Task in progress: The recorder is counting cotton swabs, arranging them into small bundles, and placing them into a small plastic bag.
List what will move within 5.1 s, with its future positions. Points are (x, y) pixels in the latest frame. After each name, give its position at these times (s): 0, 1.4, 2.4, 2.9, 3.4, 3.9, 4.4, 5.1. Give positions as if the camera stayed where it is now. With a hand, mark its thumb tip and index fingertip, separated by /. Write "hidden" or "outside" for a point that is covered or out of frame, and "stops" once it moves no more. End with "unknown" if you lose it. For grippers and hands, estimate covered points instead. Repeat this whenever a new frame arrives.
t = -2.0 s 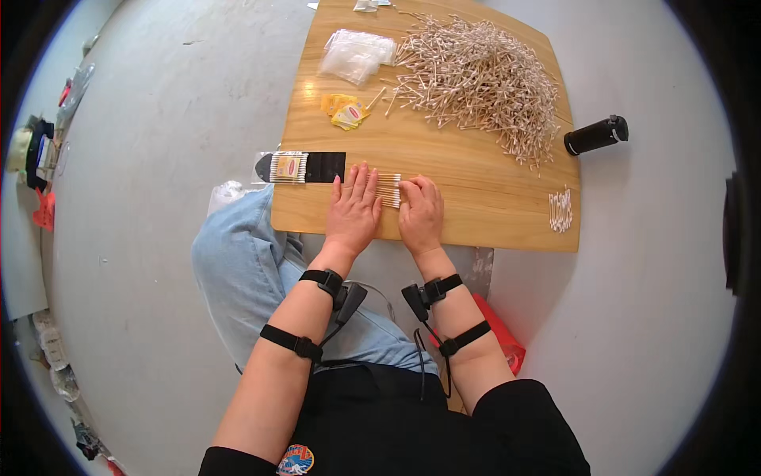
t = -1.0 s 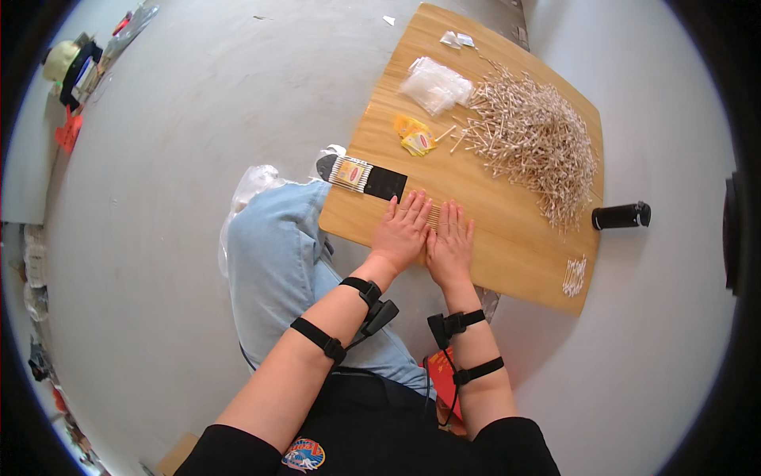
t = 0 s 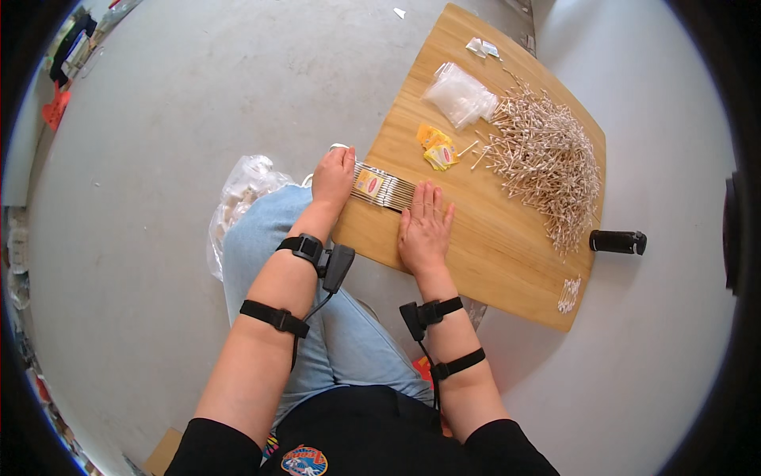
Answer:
row of cotton swabs: (408, 198) (387, 187) (392, 193) (384, 190) (376, 185) stops
right hand: (406, 212)/(424, 184) (385, 205)/(404, 176) (386, 212)/(417, 181) (378, 210)/(410, 180) (365, 206)/(399, 176) (373, 211)/(403, 178) unknown

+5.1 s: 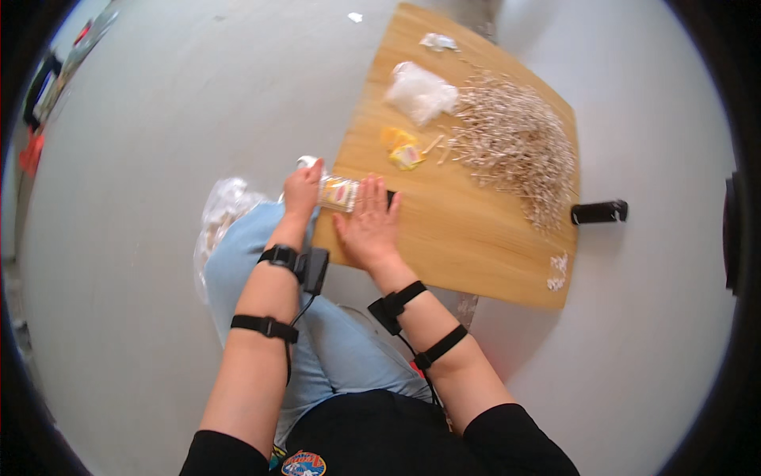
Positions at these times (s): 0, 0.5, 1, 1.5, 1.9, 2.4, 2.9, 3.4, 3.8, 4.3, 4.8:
row of cotton swabs: hidden hidden hidden (519, 204) (467, 198) (432, 213) (424, 221) (425, 224) (425, 226) (427, 232) (423, 239)
left hand: (319, 159)/(313, 180) (279, 161)/(276, 176) (400, 240)/(405, 224) (422, 249)/(424, 227) (423, 252)/(425, 230) (419, 240)/(420, 217) (413, 215)/(411, 195) (418, 221)/(420, 218) (411, 219)/(416, 211) (419, 226)/(421, 219) (419, 251)/(420, 231)
right hand: (340, 212)/(369, 179) (328, 213)/(354, 180) (514, 226)/(539, 223) (513, 199)/(527, 196) (452, 199)/(471, 188) (455, 228)/(467, 214) (441, 230)/(446, 223) (451, 215)/(453, 214) (441, 230)/(439, 226) (439, 233)/(439, 231) (488, 214)/(496, 210)

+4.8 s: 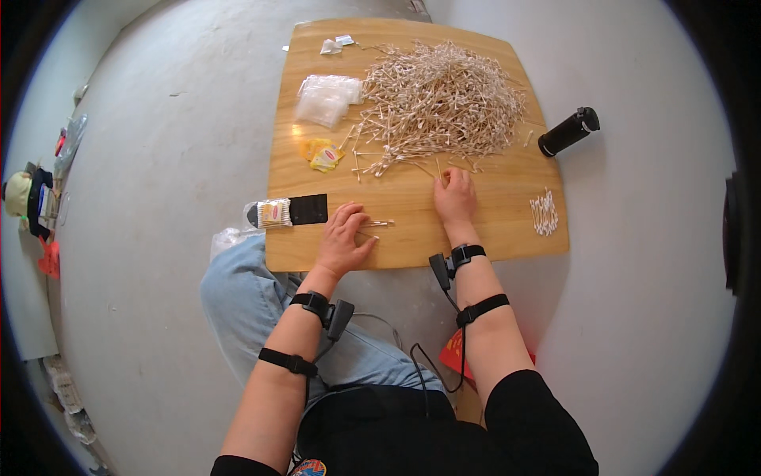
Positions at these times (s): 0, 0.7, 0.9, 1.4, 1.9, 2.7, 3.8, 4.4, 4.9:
left hand: (374, 238)/(367, 219) (375, 231)/(366, 205) (374, 232)/(362, 203) (375, 232)/(363, 198) (373, 233)/(365, 214) (369, 226)/(361, 214) (368, 223)/(360, 207) (371, 222)/(362, 207) (372, 221)/(363, 199)
right hand: (442, 178)/(449, 172) (394, 206)/(394, 199) (384, 202)/(383, 199) (386, 204)/(387, 203) (361, 180)/(368, 173) (398, 176)/(405, 175) (407, 189)/(411, 190) (388, 176)/(395, 171) (392, 200)/(396, 194)

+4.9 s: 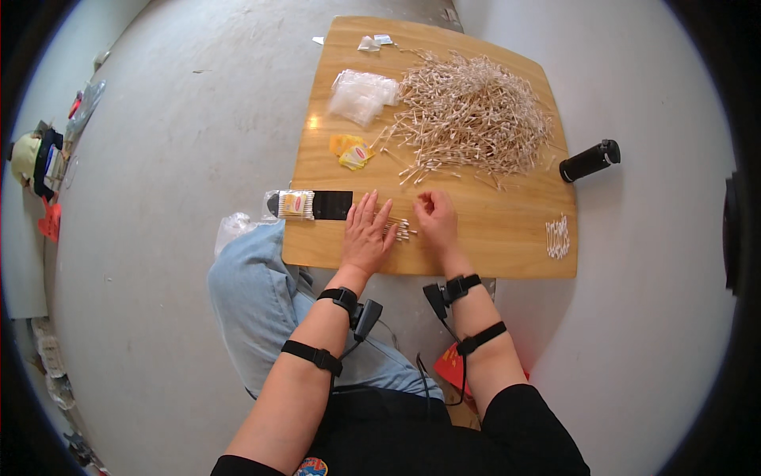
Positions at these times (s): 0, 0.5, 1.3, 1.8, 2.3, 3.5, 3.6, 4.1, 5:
left hand: (391, 225)/(386, 202) (386, 224)/(378, 204) (385, 222)/(378, 207) (387, 223)/(380, 209) (367, 211)/(364, 191) (386, 239)/(380, 206) (383, 235)/(371, 202) (388, 240)/(379, 206) unknown
right hand: (413, 206)/(418, 201) (404, 178)/(409, 176) (428, 202)/(432, 204) (426, 188)/(434, 186) (414, 216)/(412, 202) (427, 212)/(429, 202) (420, 215)/(427, 202) (381, 243)/(388, 208) (405, 235)/(400, 235)

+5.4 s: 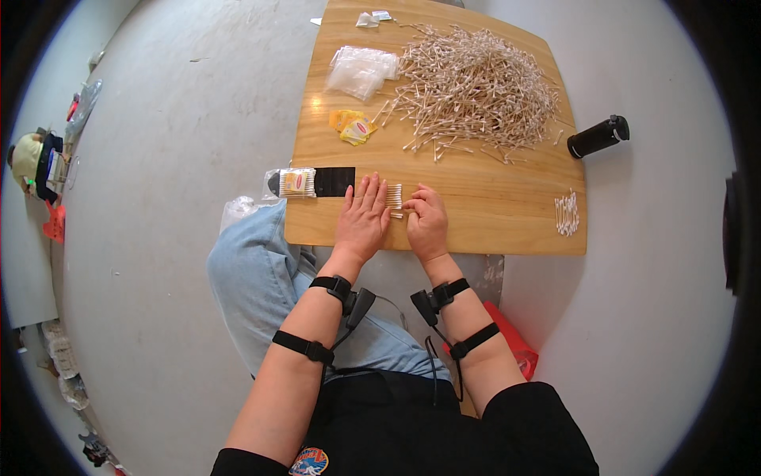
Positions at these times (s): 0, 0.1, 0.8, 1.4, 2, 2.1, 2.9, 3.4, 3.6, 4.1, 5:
row of cotton swabs: (385, 201) (385, 201) (386, 201) (387, 201) (387, 202) (387, 202) (392, 198) (362, 185) (345, 182) (326, 182) (318, 183)
right hand: (415, 210)/(408, 207) (415, 210)/(408, 207) (413, 208)/(406, 200) (409, 205)/(405, 195) (413, 203)/(410, 188) (414, 206)/(413, 185) (397, 212)/(403, 182) (369, 199)/(375, 167) (351, 195)/(356, 164) (334, 194)/(340, 163) (318, 200)/(341, 162)

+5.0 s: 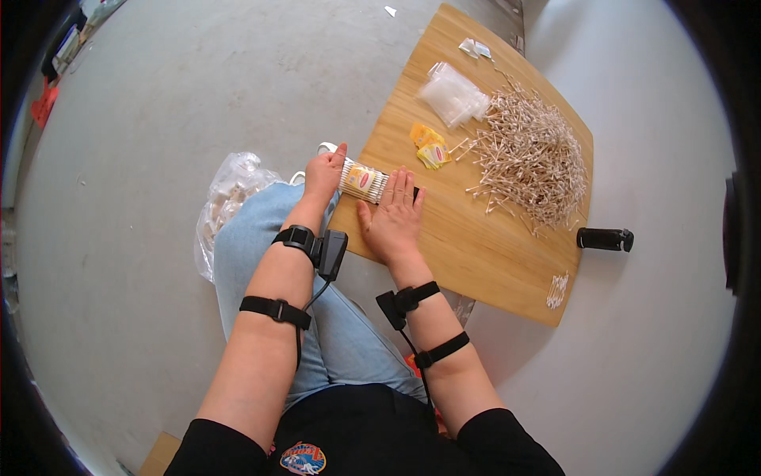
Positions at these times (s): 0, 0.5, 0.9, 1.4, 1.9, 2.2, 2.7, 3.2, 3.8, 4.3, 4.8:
few cotton swabs: hidden hidden hidden (486, 202) (468, 221) (445, 224) (444, 228) (442, 226) (442, 224) (440, 219) (441, 218)
left hand: (346, 142)/(343, 166) (346, 143)/(341, 166) (340, 141)/(331, 162) (316, 137)/(313, 155) (370, 187)/(375, 178) (427, 234)/(435, 208) (429, 225)/(431, 202) (427, 219)/(427, 196) (436, 234)/(442, 208) unknown

